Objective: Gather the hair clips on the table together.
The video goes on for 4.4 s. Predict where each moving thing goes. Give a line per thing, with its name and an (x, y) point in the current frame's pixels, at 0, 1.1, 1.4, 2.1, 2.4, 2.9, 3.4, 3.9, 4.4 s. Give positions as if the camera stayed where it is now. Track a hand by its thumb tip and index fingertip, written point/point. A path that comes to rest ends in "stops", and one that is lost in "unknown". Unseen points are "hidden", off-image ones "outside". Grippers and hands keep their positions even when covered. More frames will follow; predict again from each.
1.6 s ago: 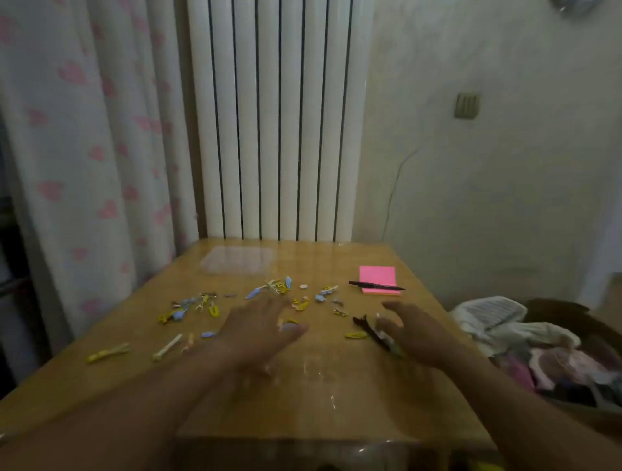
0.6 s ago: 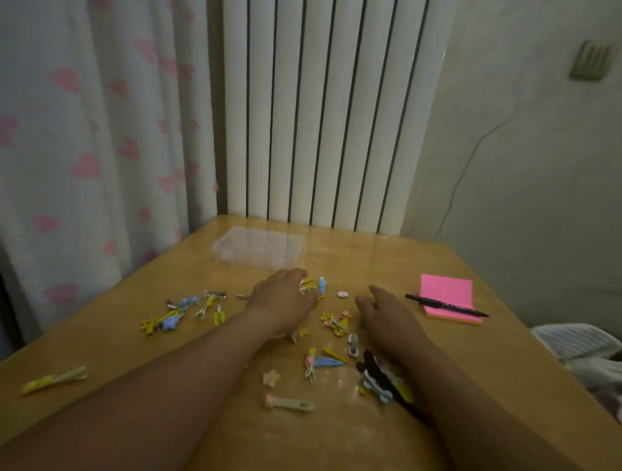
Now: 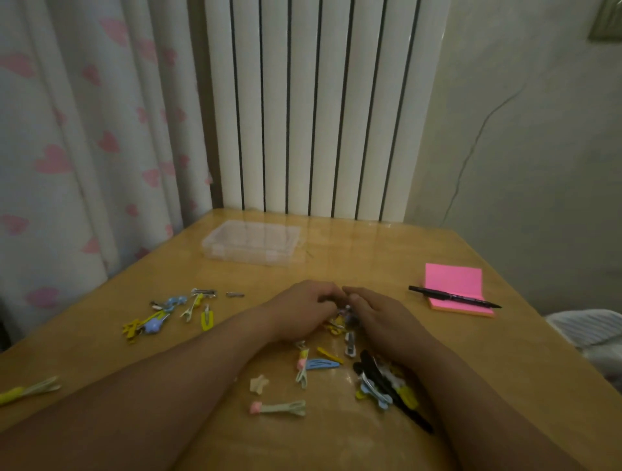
pile of colorful hair clips: (335, 345) (303, 349) (287, 354) (283, 360) (284, 360) (289, 367) (279, 370) (287, 385) (281, 405)
long black hair clip: (391, 390) hidden hidden (341, 383) (338, 381) (338, 383) (336, 405) (333, 428) (330, 451)
left hand: (332, 305)/(348, 301) (188, 327)/(201, 304) (129, 358)/(125, 342) (180, 290)/(185, 281) (193, 287)/(197, 283) (280, 296)/(300, 307) (246, 320)/(264, 315) (272, 314)/(279, 305) (276, 326)/(285, 343)
right hand: (353, 293)/(343, 286) (340, 339)/(350, 325) (319, 332)/(331, 312) (329, 303)/(332, 297) (314, 295)/(318, 287) (313, 291)/(297, 309) (332, 334)/(329, 331) (299, 328)/(307, 321) (286, 335)/(282, 333)

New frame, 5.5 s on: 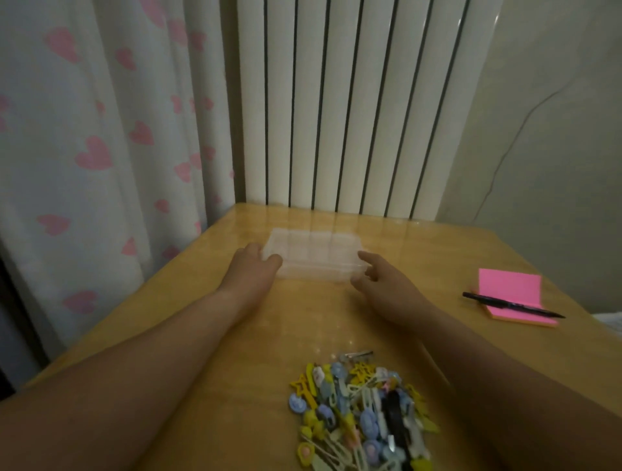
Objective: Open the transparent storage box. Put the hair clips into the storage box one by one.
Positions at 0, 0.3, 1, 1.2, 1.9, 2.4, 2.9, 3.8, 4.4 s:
transparent storage box: (314, 254) (391, 299) (409, 303) (396, 297) (389, 309) (382, 304) (382, 303) (361, 312) (383, 303)
small silver hair clip: (357, 355) (357, 355) (357, 355) (357, 355) (357, 355) (357, 355) (359, 353) (336, 284) (336, 295)
left hand: (276, 253)/(260, 241) (340, 300)/(322, 313) (375, 252)/(326, 267) (362, 206)/(327, 217) (327, 280)/(326, 285) (315, 281)/(317, 299) (319, 283)/(320, 298) (324, 286)/(318, 284) (327, 289)/(319, 286)
right hand: (353, 274)/(360, 250) (418, 326)/(448, 300) (424, 329)/(455, 293) (434, 319)/(439, 329) (444, 314)/(446, 332) (382, 340)/(360, 330) (361, 354)/(358, 340) (335, 277)/(348, 286) (399, 386)/(391, 372)

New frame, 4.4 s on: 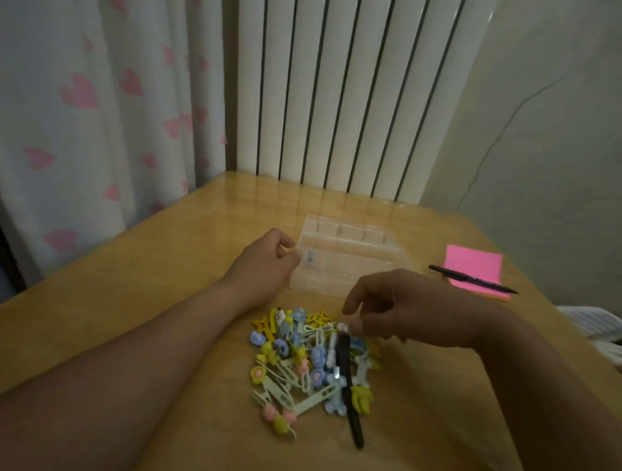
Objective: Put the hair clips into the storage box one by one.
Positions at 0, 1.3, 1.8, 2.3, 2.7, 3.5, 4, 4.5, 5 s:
transparent storage box: (350, 262) (348, 270) (337, 269) (346, 262) (352, 260) (333, 270) (347, 265) (353, 262) (352, 259)
small metal hair clip: hidden (335, 233) (313, 258) (313, 258) (313, 258) hidden hidden hidden hidden
pale blue hair clip: hidden (357, 321) (357, 321) (357, 321) (344, 322) (317, 251) (314, 255) stops
blue snap hair clip: hidden hidden hidden hidden hidden hidden (352, 333) (346, 322) (339, 311)
right hand: (350, 327)/(345, 316) (333, 235)/(337, 236) (315, 225)/(317, 241) (353, 288)/(358, 295) (340, 320)/(357, 326) (318, 243)/(320, 245) (360, 238)/(355, 242) (337, 327)/(322, 313) (347, 317)/(349, 312)

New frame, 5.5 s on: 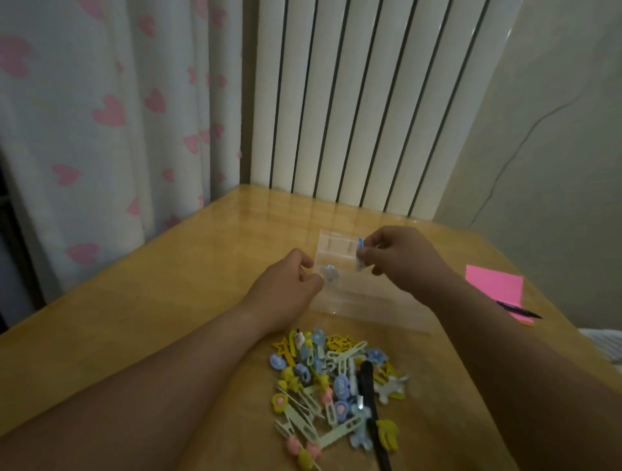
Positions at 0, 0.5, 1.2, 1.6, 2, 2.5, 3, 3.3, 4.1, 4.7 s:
transparent storage box: (367, 286) (358, 291) (371, 279) (372, 282) (371, 280) (365, 290) (357, 290) (360, 285) (369, 274) (363, 291)
blue snap hair clip: (361, 253) (343, 260) (321, 270) (321, 270) (321, 270) (321, 270) hidden hidden hidden hidden
small blue hair clip: (376, 356) (376, 356) (376, 356) (372, 357) (374, 351) (353, 254) (324, 266) stops
pale green hair clip: (350, 352) (350, 352) (350, 352) (350, 352) (350, 352) (350, 352) (350, 352) (350, 352) (357, 322) (338, 268)
right hand: (362, 251)/(364, 255) (341, 249)/(342, 255) (373, 337)/(359, 330) (376, 363)/(371, 347) (378, 354)/(375, 345) (350, 256)/(357, 255) (341, 255)/(337, 257) (375, 256)/(373, 256) (361, 324)/(356, 319) (345, 265)/(348, 261)

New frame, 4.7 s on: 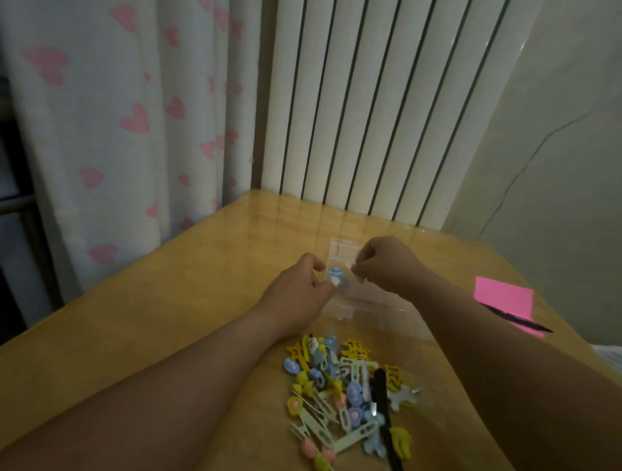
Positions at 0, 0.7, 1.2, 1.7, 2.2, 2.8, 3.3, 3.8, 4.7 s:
transparent storage box: (374, 298) (373, 293) (373, 274) (382, 287) (368, 282) (369, 299) (368, 279) (381, 287) (371, 294)
small yellow hair clip: hidden (354, 349) (354, 349) (352, 348) (375, 298) (367, 283) (361, 287) stops
small yellow hair clip: hidden hidden hidden hidden (357, 352) (357, 352) (357, 352) (359, 353) (364, 276)
right hand: (356, 272)/(359, 268) (381, 257)/(381, 264) (368, 312)/(360, 309) (357, 344)/(352, 337) (382, 294)/(374, 294) (369, 280)/(366, 279) (364, 319)/(357, 317) (362, 351)/(356, 342) (369, 276)/(368, 276)

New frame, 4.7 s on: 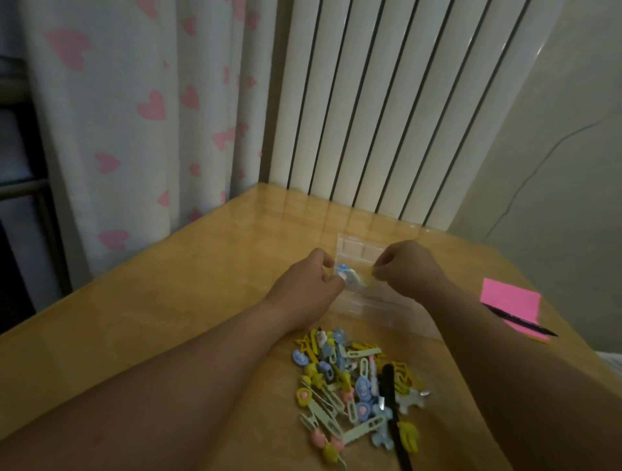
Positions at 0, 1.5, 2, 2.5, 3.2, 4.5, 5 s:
transparent storage box: (379, 290) (390, 283) (385, 291) (382, 294) (389, 287) (381, 293) (382, 290)
yellow openwork hair clip: (362, 348) (371, 338) (399, 270) (370, 271) (370, 279) stops
yellow star hair clip: hidden hidden (401, 374) (401, 374) (401, 374) (370, 271) (373, 281)
right hand: (377, 273)/(376, 273) (382, 349)/(371, 329) (407, 275)/(407, 274) (377, 269)/(376, 272) (405, 363)/(392, 350) (374, 266)/(371, 266) (403, 266)/(398, 272)

